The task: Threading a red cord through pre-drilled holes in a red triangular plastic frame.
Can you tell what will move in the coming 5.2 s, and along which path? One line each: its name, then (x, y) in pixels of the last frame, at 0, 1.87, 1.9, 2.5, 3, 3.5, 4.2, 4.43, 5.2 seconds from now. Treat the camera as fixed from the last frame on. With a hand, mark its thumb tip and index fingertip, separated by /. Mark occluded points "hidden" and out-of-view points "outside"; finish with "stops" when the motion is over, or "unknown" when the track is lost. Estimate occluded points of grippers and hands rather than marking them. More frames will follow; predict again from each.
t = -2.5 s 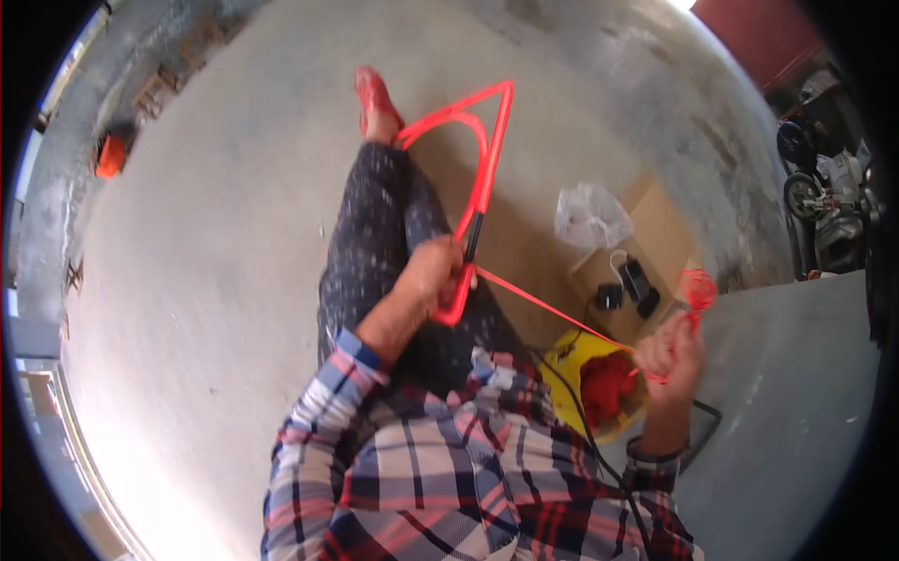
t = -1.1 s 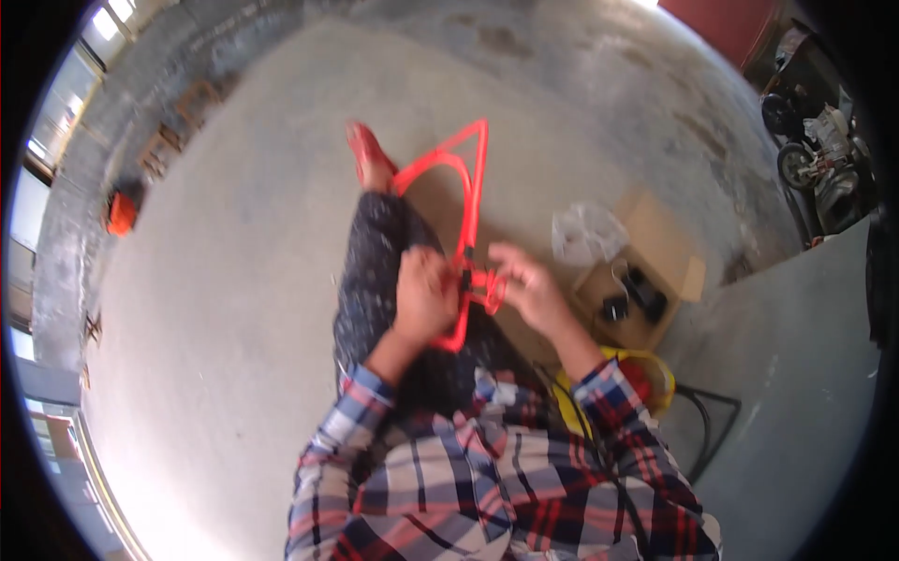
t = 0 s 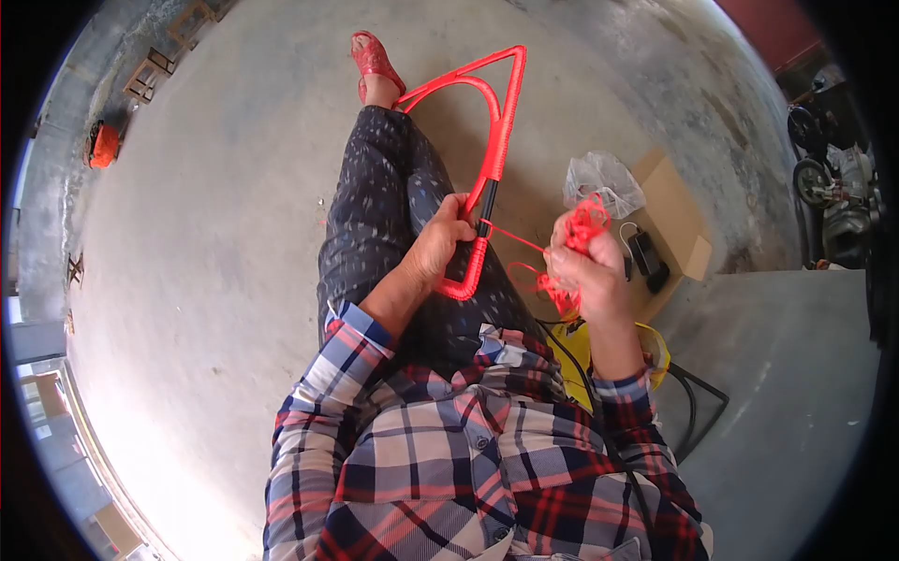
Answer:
bundle of red cord: (576, 252) (514, 233) (513, 235) (556, 247) (521, 243) (468, 208) (664, 253) (517, 230) (517, 249)
left hand: (476, 229)/(480, 202) (469, 212)/(483, 224) (469, 213)/(484, 226) (475, 225)/(493, 227) (507, 239)/(525, 239) (444, 229)/(446, 225) (476, 226)/(483, 202) (479, 228)/(485, 201) (458, 201)/(454, 207)
right hand: (549, 253)/(550, 246) (532, 226)/(519, 228) (522, 228)/(515, 238) (557, 255)/(558, 269) (509, 276)/(488, 270) (478, 229)/(475, 221) (666, 233)/(664, 232) (507, 227)/(502, 225) (536, 244)/(527, 240)

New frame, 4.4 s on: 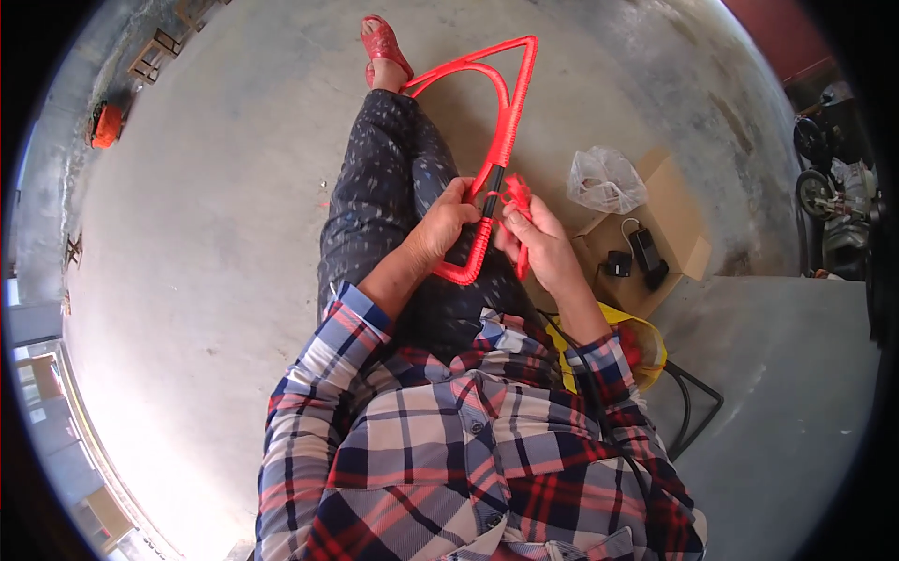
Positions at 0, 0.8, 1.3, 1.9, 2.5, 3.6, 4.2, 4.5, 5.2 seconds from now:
bundle of red cord: (520, 217) (520, 236) (505, 214) (733, 296) (529, 204) (691, 255) (543, 250) (601, 238) (496, 204)
left hand: (482, 214)/(489, 188) (462, 186)/(457, 191) (486, 175)/(489, 195) (484, 204)/(480, 184) (518, 209)/(527, 207) (479, 211)/(489, 193) (481, 210)/(487, 195) (499, 223)/(495, 192) (485, 183)/(486, 193)
right hand: (511, 214)/(505, 212) (539, 232)/(530, 228) (500, 226)/(504, 190) (742, 297)/(728, 297) (515, 241)/(503, 224) (702, 237)/(693, 216) (520, 250)/(527, 239) (570, 252)/(566, 246) (498, 213)/(500, 187)

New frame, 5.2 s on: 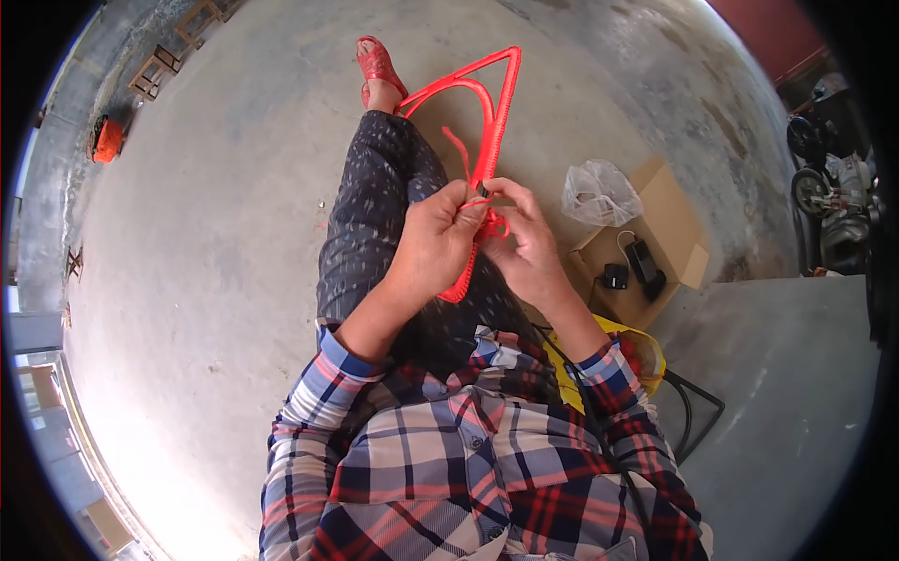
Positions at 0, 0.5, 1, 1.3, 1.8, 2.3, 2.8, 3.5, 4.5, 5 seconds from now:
bundle of red cord: (487, 223) (646, 321) (674, 293) (539, 275) (442, 228) (595, 255) (517, 242) (758, 254) (666, 230) (723, 302)
left hand: (476, 203)/(477, 212) (476, 210)/(478, 201) (464, 221)/(465, 201) (522, 269)/(520, 252) (433, 225)/(434, 222) (460, 220)/(464, 200) (474, 227)/(482, 210) (499, 245)/(500, 225) (465, 191)/(469, 205) (470, 216)/(471, 203)
right hand: (490, 231)/(491, 206) (666, 306)/(648, 318) (689, 272)/(678, 267) (566, 272)/(535, 287) (492, 223)/(489, 220) (626, 261)/(621, 250) (510, 227)/(503, 225) (797, 230)/(784, 208) (687, 211)/(670, 216) (744, 296)/(736, 292)

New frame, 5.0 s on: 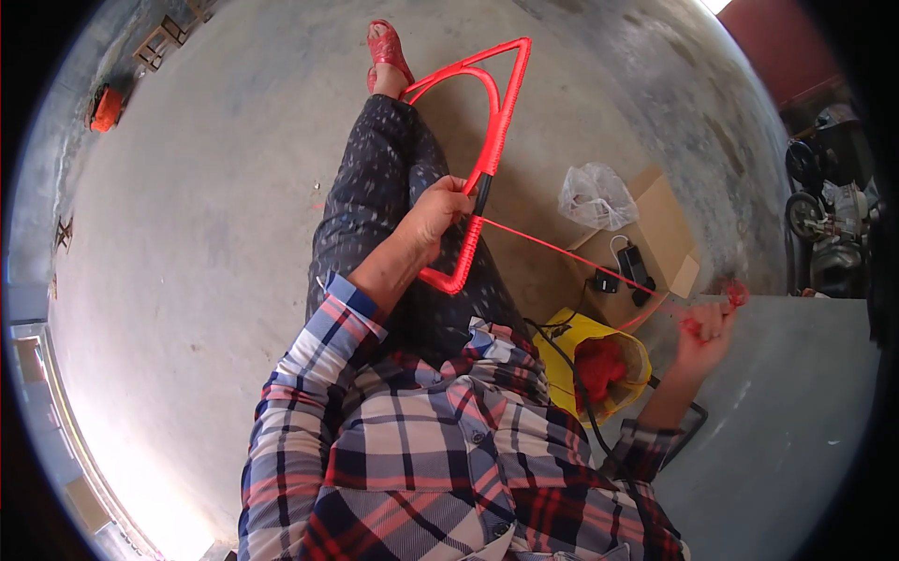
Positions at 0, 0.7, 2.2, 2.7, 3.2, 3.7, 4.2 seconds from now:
red triangular frame: (489, 160) (498, 159) (498, 168) (491, 163) (490, 142) (489, 164) (492, 161)
bundle of red cord: (714, 313) (455, 171) (523, 250) (514, 236) (453, 201) (682, 270) (677, 291)
left hand: (474, 206)/(476, 193) (452, 166)/(459, 159) (477, 211)/(482, 205) (462, 199)/(455, 207) (450, 194)/(447, 201) (461, 180)/(466, 180) (473, 202)/(470, 188)
right hand: (734, 310)/(727, 305) (549, 216)/(523, 213) (513, 247)/(513, 228) (520, 241)/(513, 228) (471, 215)/(480, 190) (695, 256)/(675, 283) (699, 275)/(687, 272)

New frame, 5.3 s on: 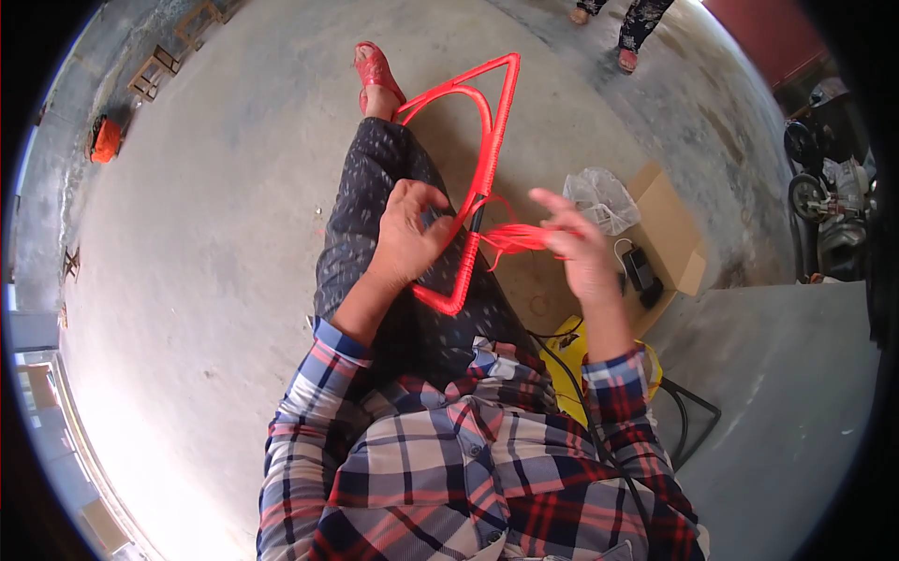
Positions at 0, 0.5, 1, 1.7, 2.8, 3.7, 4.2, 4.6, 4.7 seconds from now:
bundle of red cord: (523, 238) (562, 249) (555, 259) (519, 272) (548, 232) (567, 268) (674, 275) (516, 257) (498, 236)
left hand: (446, 224)/(447, 210) (471, 234)/(480, 221) (470, 233)/(475, 221) (435, 204)/(433, 208) (462, 209)/(471, 207) (462, 220)/(460, 218) (454, 204)/(454, 209) (508, 257)/(520, 252) (477, 213)/(494, 214)
right hand: (555, 235)/(551, 235) (549, 230)/(541, 220) (550, 244)/(548, 238) (539, 264)/(525, 254) (549, 226)/(533, 213) (549, 265)/(557, 278) (703, 261)/(689, 255) (536, 245)/(479, 270) (532, 235)/(482, 266)

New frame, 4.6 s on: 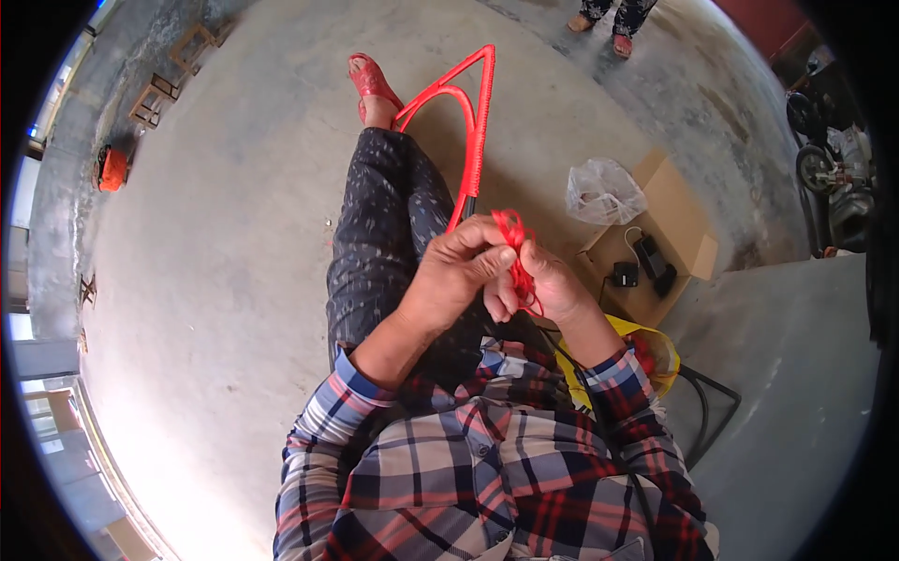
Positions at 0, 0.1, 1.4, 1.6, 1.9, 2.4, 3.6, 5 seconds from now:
bundle of red cord: (517, 255) (496, 236) (704, 267) (578, 260) (527, 244) (524, 280) (471, 238) (522, 234)
left hand: (508, 256)/(519, 250) (472, 215)/(489, 215) (473, 232)/(481, 221) (475, 232)/(483, 222) (474, 230)/(480, 221) (483, 251)/(479, 208) (453, 244)/(452, 243) (471, 222)/(480, 214)
right hand: (535, 242)/(482, 271) (531, 232)/(484, 267) (727, 236)/(705, 230) (585, 227)/(570, 218) (507, 239)/(509, 233) (520, 295)/(516, 288) (469, 251)/(473, 238) (513, 228)/(511, 245)

